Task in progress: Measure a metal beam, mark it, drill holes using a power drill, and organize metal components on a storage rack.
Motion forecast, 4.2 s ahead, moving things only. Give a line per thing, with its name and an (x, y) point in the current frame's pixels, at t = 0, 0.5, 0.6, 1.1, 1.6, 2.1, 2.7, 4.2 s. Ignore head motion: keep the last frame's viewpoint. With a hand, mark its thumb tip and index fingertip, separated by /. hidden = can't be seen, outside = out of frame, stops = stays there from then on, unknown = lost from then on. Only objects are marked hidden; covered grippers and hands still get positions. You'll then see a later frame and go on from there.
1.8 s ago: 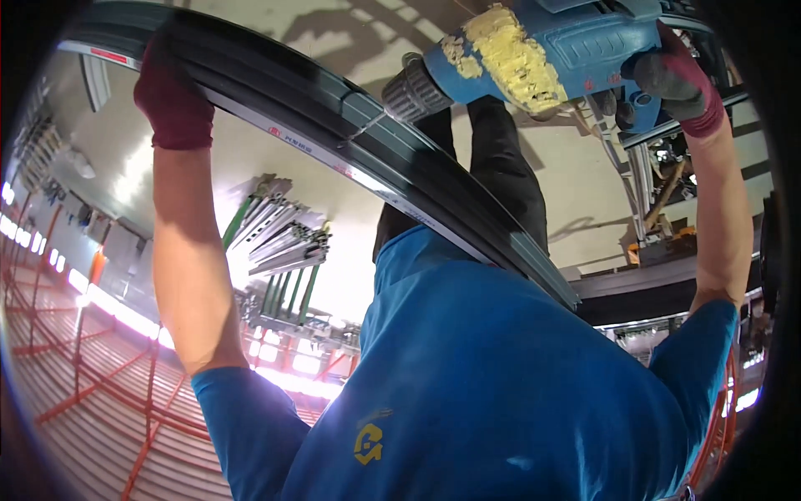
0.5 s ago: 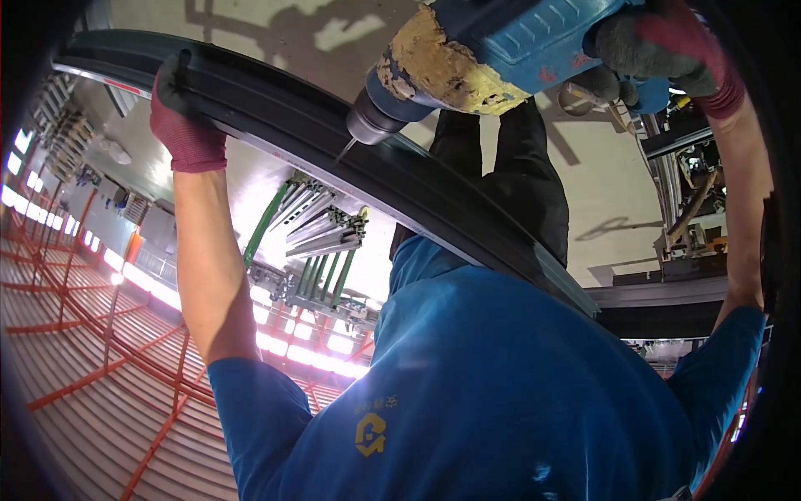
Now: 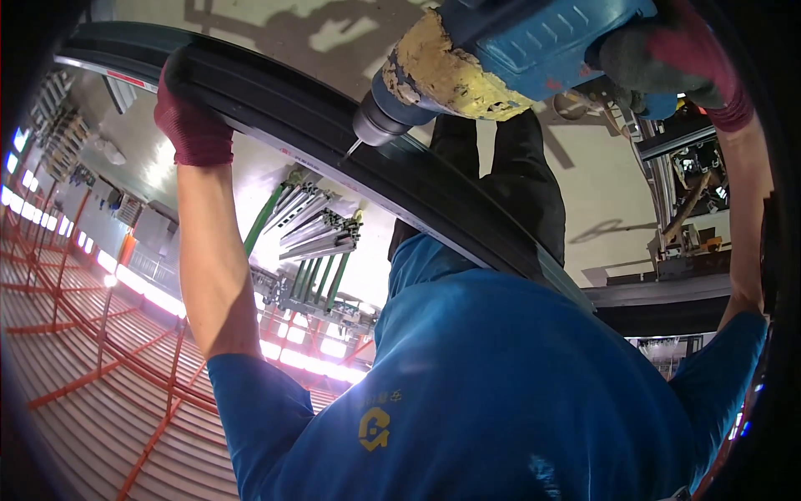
blue power drill: (513, 56) (513, 67) (509, 64) (478, 64) (458, 62) (571, 40) (553, 43) (501, 25)
left hand: (172, 63)/(187, 48) (189, 40)/(204, 35) (187, 44)/(202, 37) (180, 53)/(198, 40) (184, 47)/(203, 32) (182, 57)/(203, 39) stops
right hand: (697, 92)/(675, 63) (700, 103)/(669, 62) (674, 90)/(630, 39) (670, 66)/(630, 27) (664, 100)/(610, 42) (663, 35)/outside outside/(598, 11) (671, 84)/outside

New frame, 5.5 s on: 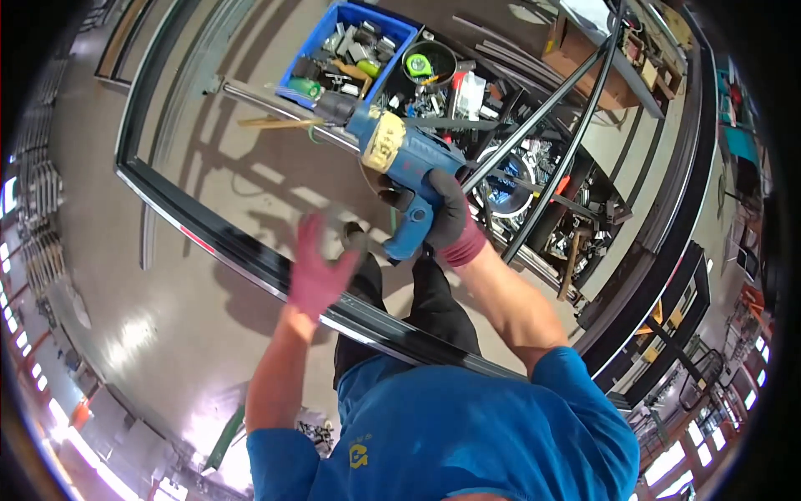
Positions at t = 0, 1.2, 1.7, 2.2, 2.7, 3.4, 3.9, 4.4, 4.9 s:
dark metal beam: hidden hidden hidden hidden hidden hidden (287, 500) (278, 487) (276, 488)
left hand: (350, 249)/(328, 219) (353, 54)/(349, 58) (351, 386)/(371, 388) (334, 408)/(345, 404) (346, 495)/(344, 496) outside outside stops
right hand: (438, 173)/(400, 163) (301, 338)/(331, 323) (226, 378)/(225, 372) (217, 344)/(221, 340) (267, 419)/(268, 410) (291, 451)/(290, 443) (311, 455)/(303, 445) (313, 448)/(301, 441) (317, 446)/(308, 435)

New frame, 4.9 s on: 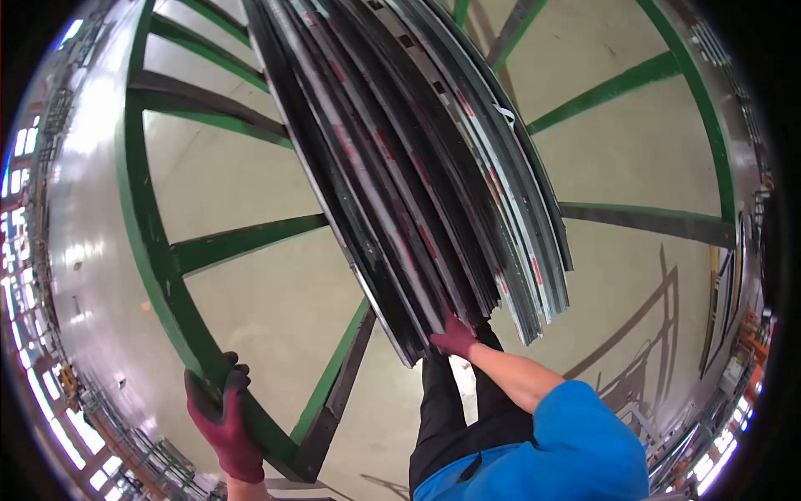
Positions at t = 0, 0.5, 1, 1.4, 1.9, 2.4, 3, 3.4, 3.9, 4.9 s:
dark metal beam: (357, 169) (404, 140) (436, 115) (460, 150) (524, 150) hidden hidden hidden hidden hidden
left hand: (235, 378)/(218, 357) (238, 375)/(223, 355) (232, 373)/(211, 353) (224, 374)/(209, 357) (218, 372)/(208, 355) (196, 363)/(187, 341) (506, 401)/(512, 368) (496, 416)/(501, 392) (500, 399)/(506, 380) (442, 415)/(442, 400)
right hand: (432, 339)/(445, 306) (525, 305)/(526, 288) (518, 277)/(530, 273) (489, 284)/(490, 285) (526, 307)/(511, 313) (523, 263)/(511, 265) (507, 268)/(499, 271) (502, 280)/(495, 284) (506, 279)/(500, 282) (473, 292)/(490, 279)

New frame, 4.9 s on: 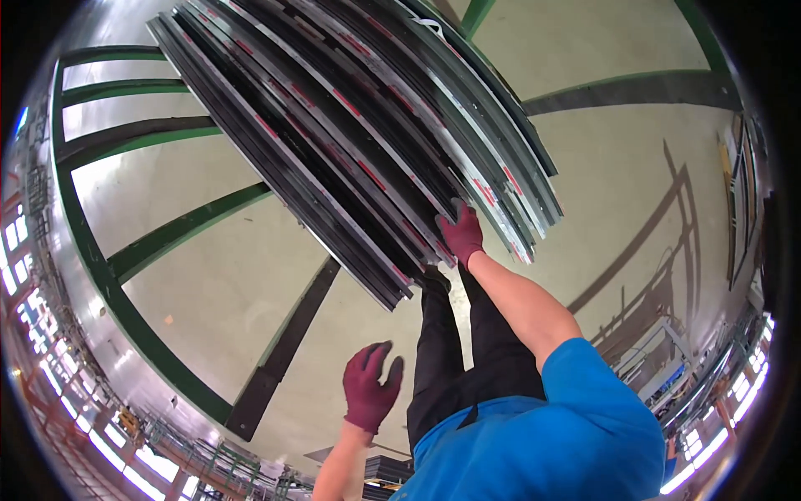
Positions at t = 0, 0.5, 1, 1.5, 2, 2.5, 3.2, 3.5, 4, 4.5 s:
dark metal beam: (357, 103) (377, 95) (398, 107) (408, 86) (373, 81) (383, 83) (377, 88) (378, 89) (389, 92) (389, 92)
left hand: (406, 363)/(399, 346) (426, 365)/(418, 352) (438, 361)/(429, 344) (452, 358)/(442, 343) (455, 351)/(448, 338) (444, 361)/(434, 345) (443, 360)/(434, 343) (441, 359)/(431, 344) (448, 352)/(437, 338) (448, 347)/(439, 335)
right hand: (438, 217)/(456, 199) (451, 210)/(463, 180) (488, 180)/(483, 181) (505, 166)/(487, 181) (500, 175)/(494, 180) (470, 203)/(479, 188) (465, 206)/(475, 190) (463, 207)/(472, 186) (427, 240)/(438, 196) (448, 237)/(454, 188)

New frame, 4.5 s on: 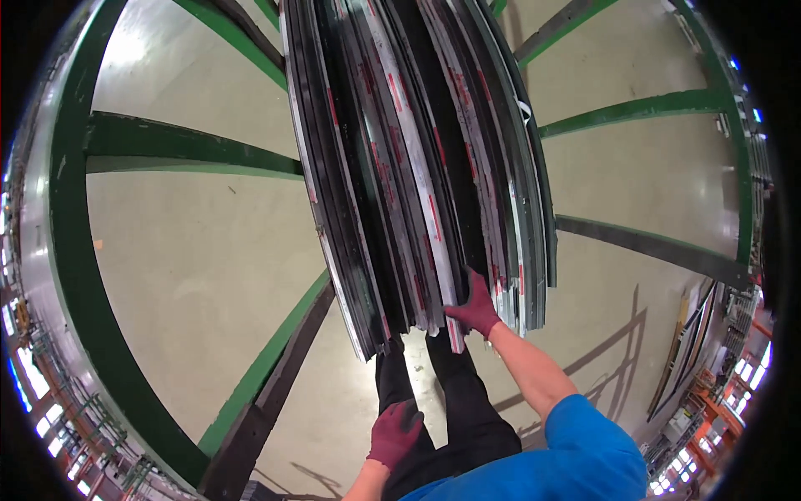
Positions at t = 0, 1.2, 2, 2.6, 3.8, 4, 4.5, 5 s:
dark metal beam: (423, 163) (422, 185) (420, 112) stops
dark metal beam: (338, 169) (334, 201) (325, 149) (366, 155) (374, 166) (378, 160) (440, 83) (440, 83)
dark metal beam: hidden hidden hidden hidden hidden hidden (357, 167) (362, 186)
left hand: (423, 418)/(414, 404) (375, 353)/(350, 347) (389, 351)/(368, 348) (441, 367)/(414, 353) (452, 354)/(424, 347) (456, 349)/(430, 339) (397, 345)/(406, 347) (391, 347)/(401, 348)
right hand: (448, 310)/(473, 267) (426, 306)/(441, 274) (358, 325)/(388, 293) (427, 314)/(421, 308) (437, 297)/(423, 304) (445, 294)/(438, 297) (398, 349)/(419, 326) (399, 351)/(417, 326)

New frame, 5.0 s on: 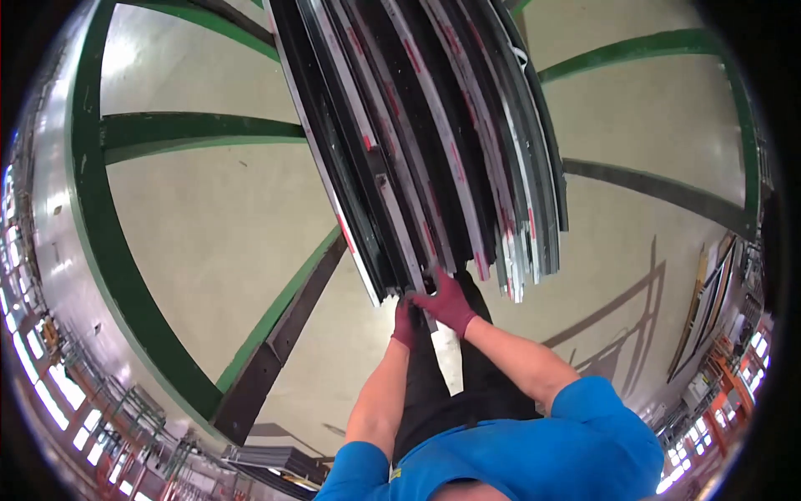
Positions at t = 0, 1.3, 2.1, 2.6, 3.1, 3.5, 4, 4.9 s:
dark metal beam: (369, 144) (360, 104) (347, 123) (361, 129) (415, 127) (425, 120) (438, 97) (446, 103)
left hand: (410, 296)/(420, 296) (414, 291)/(418, 293) (419, 329)/(430, 326) (442, 302)/(447, 294) (481, 301)/(461, 289) (488, 304)/(476, 298) (505, 297)/(484, 287) (511, 297)/(485, 290)
right hand: (415, 296)/(432, 272) (420, 289)/(431, 268) (399, 312)/(412, 295) (423, 306)/(442, 283) (488, 264)/(489, 256) (493, 257)/(480, 256) (492, 254)/(473, 258) (496, 221)/(469, 229)

